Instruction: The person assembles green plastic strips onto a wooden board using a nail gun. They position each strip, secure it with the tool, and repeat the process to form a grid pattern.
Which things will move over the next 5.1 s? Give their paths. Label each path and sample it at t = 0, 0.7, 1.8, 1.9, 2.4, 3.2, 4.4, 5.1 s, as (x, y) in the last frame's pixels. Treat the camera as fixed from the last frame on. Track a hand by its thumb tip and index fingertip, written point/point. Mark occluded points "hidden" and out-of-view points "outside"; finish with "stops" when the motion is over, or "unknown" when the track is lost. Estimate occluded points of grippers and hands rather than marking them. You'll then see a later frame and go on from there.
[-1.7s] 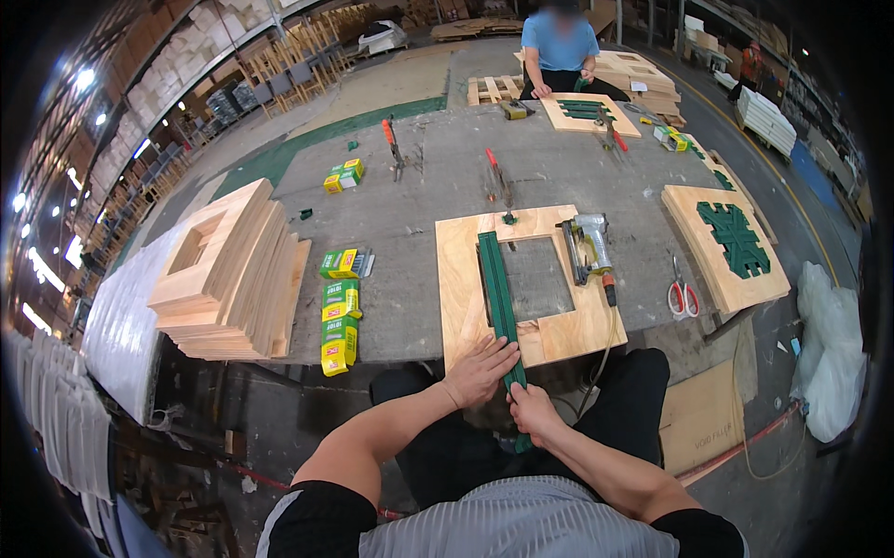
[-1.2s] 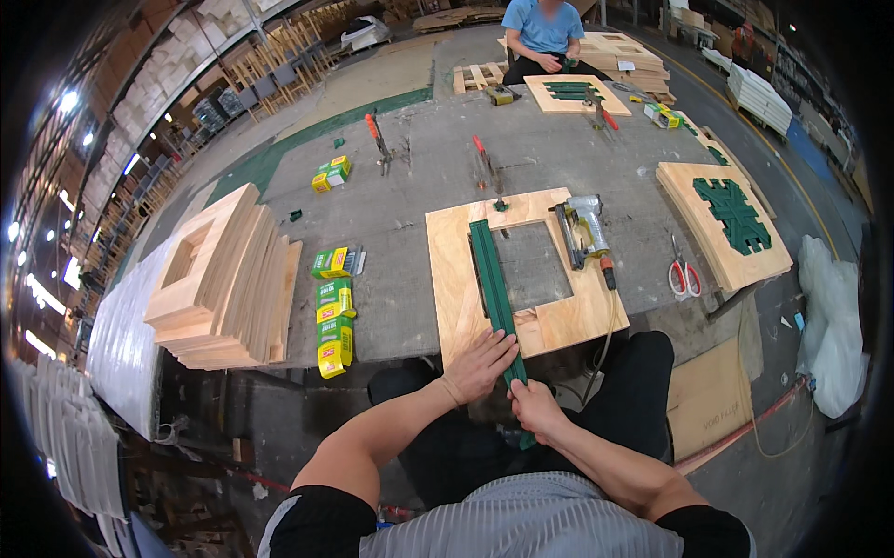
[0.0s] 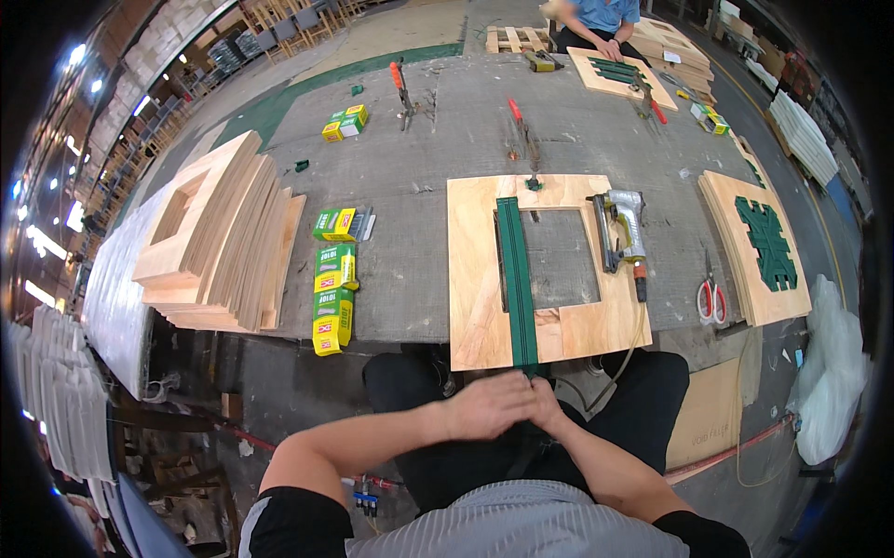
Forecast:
silver pneumatic staple gun: (623, 232) (623, 232) (637, 230) (638, 230) (572, 360) (562, 370) (586, 359) (567, 359)
green webbing strip: (517, 279) (512, 278) (517, 278) (517, 278) (524, 275) (534, 275) (513, 272) (512, 260)
left hand: (515, 414)/(541, 397) (529, 375)/(525, 357) (528, 356)/(529, 332) (527, 355)/(528, 332) (533, 346)/(535, 323) (503, 326)/(519, 315) (537, 367)/(542, 375) (523, 272)/(530, 288)
right hand: (519, 372)/(510, 389) (516, 376)/(506, 369) (628, 217)/(637, 211) (630, 217)/(639, 212) (552, 334)/(557, 332) (535, 348)/(542, 345) (577, 340)/(582, 337) (548, 341)/(553, 341)

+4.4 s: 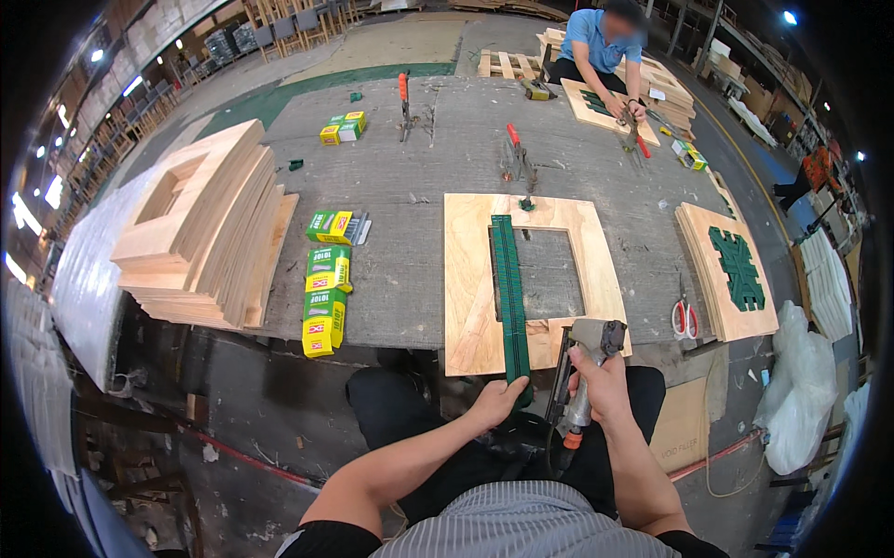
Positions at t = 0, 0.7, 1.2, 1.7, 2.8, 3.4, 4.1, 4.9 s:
silver pneumatic staple gun: (581, 370) (563, 368) (551, 366) (546, 365) (621, 301) (626, 288) stops
red-handled scissors: (684, 312) (684, 312) (684, 312) (684, 312) (684, 312) (684, 312) (687, 316) (584, 344)
left hand: (527, 380)/(530, 389) (522, 290)/(526, 306) (521, 290)/(527, 307) (523, 289)/(529, 307) (521, 356)/(509, 357) (514, 356)/(500, 358) (513, 333)/(510, 337) (508, 296)/(511, 314)
right hand: (574, 353)/(576, 351) (546, 353)/(549, 353) (529, 352)/(536, 352) (525, 350)/(532, 351) (620, 269)/(612, 278) (645, 284)/(645, 293) (678, 329)/(691, 315) (570, 359)/(573, 334)

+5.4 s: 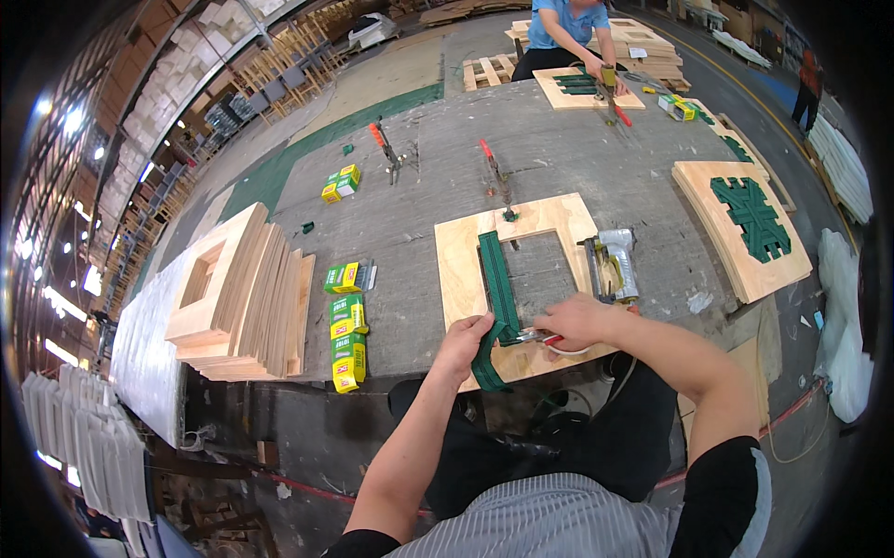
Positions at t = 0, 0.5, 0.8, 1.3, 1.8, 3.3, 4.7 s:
silver pneumatic staple gun: (612, 265) (612, 265) (612, 265) (630, 265) (670, 262) stops
red-handled scissors: (542, 336) (656, 270) (673, 259) (688, 282) stops
green webbing strip: hidden (477, 393) (486, 408) (476, 397) (475, 394) (554, 382) (563, 317)
left hand: (493, 311)/(502, 324) (481, 390)/(484, 375) (481, 395)/(491, 393) (470, 382)/(484, 382) (468, 381)/(483, 385) (541, 373)/(544, 375) (553, 286)/(544, 270)
right hand: (556, 347)/(548, 327) (643, 285)/(658, 269) (663, 277)/(672, 271) (629, 266)/(643, 262) (671, 258)/(684, 248) (567, 380)/(571, 371) (564, 266)/(564, 264)

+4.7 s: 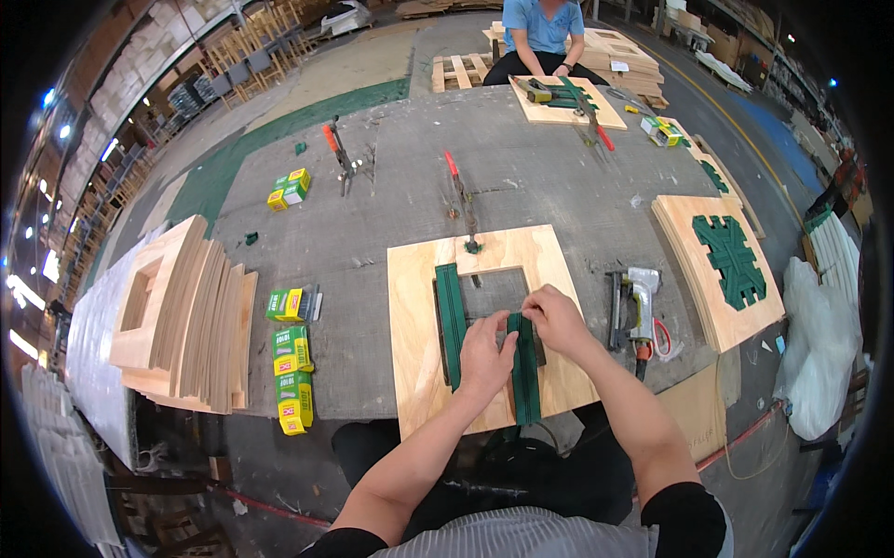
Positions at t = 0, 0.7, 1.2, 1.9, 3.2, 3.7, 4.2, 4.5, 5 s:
silver pneumatic staple gun: (637, 307) (637, 307) (637, 307) (637, 307) (554, 276) (543, 278) (537, 278) stops
green webbing strip: (524, 368) (523, 343) stops
left hand: (515, 336)/(507, 318) (515, 291)/(508, 266) (514, 291)/(508, 265) (515, 289)/(508, 263) (518, 289)/(511, 261) (517, 290)/(511, 260) (516, 289)/(511, 262) (516, 290)/(513, 271) (516, 290)/(514, 275)
right hand: (529, 312)/(528, 309) (515, 261)/(516, 258) (514, 260)/(517, 257) (642, 276)/(648, 279) (532, 254)/(537, 256) (519, 258)/(525, 261) (514, 262)/(521, 260) (511, 262)/(517, 262) (509, 268)/(517, 265)

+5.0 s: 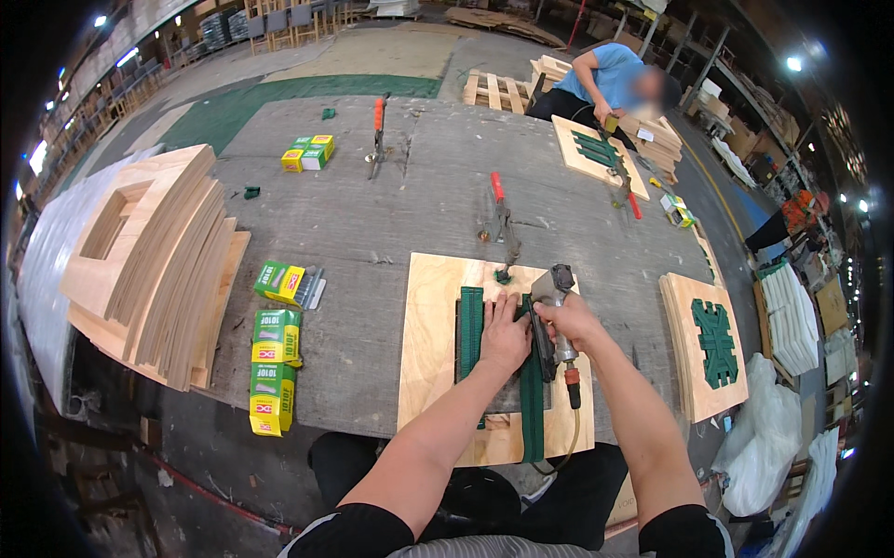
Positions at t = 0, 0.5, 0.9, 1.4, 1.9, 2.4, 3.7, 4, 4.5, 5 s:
silver pneumatic staple gun: (559, 325) (586, 345) (576, 439) (600, 443) (563, 463) (479, 495) (624, 454) (613, 446) (603, 474) (606, 459)
strip of metal staples: hidden hidden hidden hidden (322, 278) (320, 288) (433, 432) (572, 445) hidden hidden
left hand: (529, 327)/(529, 312) (532, 317)/(531, 307) (547, 430)/(572, 433) (367, 346)/(362, 333) (315, 288)/(312, 287) (313, 308)/(306, 303) (425, 462)/(426, 460) (535, 477)/(534, 470) (583, 488)/(593, 473) (545, 535)/(538, 504)
right hand: (533, 306)/(539, 304) (599, 314)/(588, 317) (621, 393)/(573, 396) (625, 406)/(607, 411) (566, 428)/(558, 433) (488, 506)/(468, 476) (622, 470)/(612, 428) (666, 413)/(609, 402) (646, 433)/(601, 412) (653, 433)/(616, 411)

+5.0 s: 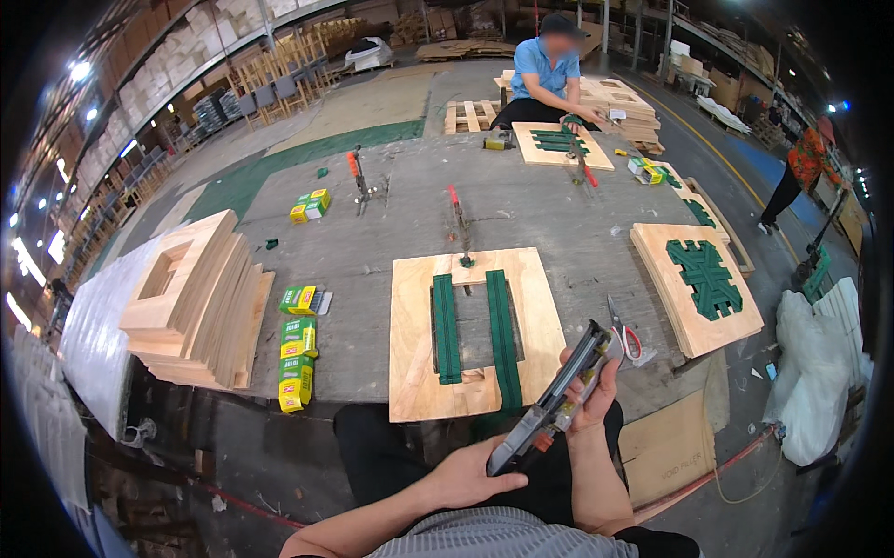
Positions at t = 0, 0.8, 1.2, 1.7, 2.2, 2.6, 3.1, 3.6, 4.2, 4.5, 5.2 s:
silver pneumatic staple gun: (570, 391) (558, 387) (538, 290) (502, 282) (498, 286) (507, 285) (511, 282) (552, 293) (580, 298) stops
left hand: (518, 472)/(514, 445) (550, 398)/(554, 378) (521, 415)/(520, 377) (518, 416)/(527, 388) (526, 415)/(529, 389) (525, 415)/(529, 389) (526, 414)/(528, 390) (520, 416)/(525, 393) (521, 449)/(527, 430) (530, 447)/(536, 429) (501, 415)/(525, 380)
right hand: (620, 361)/(573, 345) (603, 364)/(555, 354) (532, 258)/(532, 265) (489, 263)/(495, 269) (488, 270)/(498, 275) (494, 270)/(503, 274) (498, 265)/(507, 271) (547, 261)/(547, 274) (578, 294)/(584, 295) (517, 388)/(508, 406) (516, 412)/(507, 428)

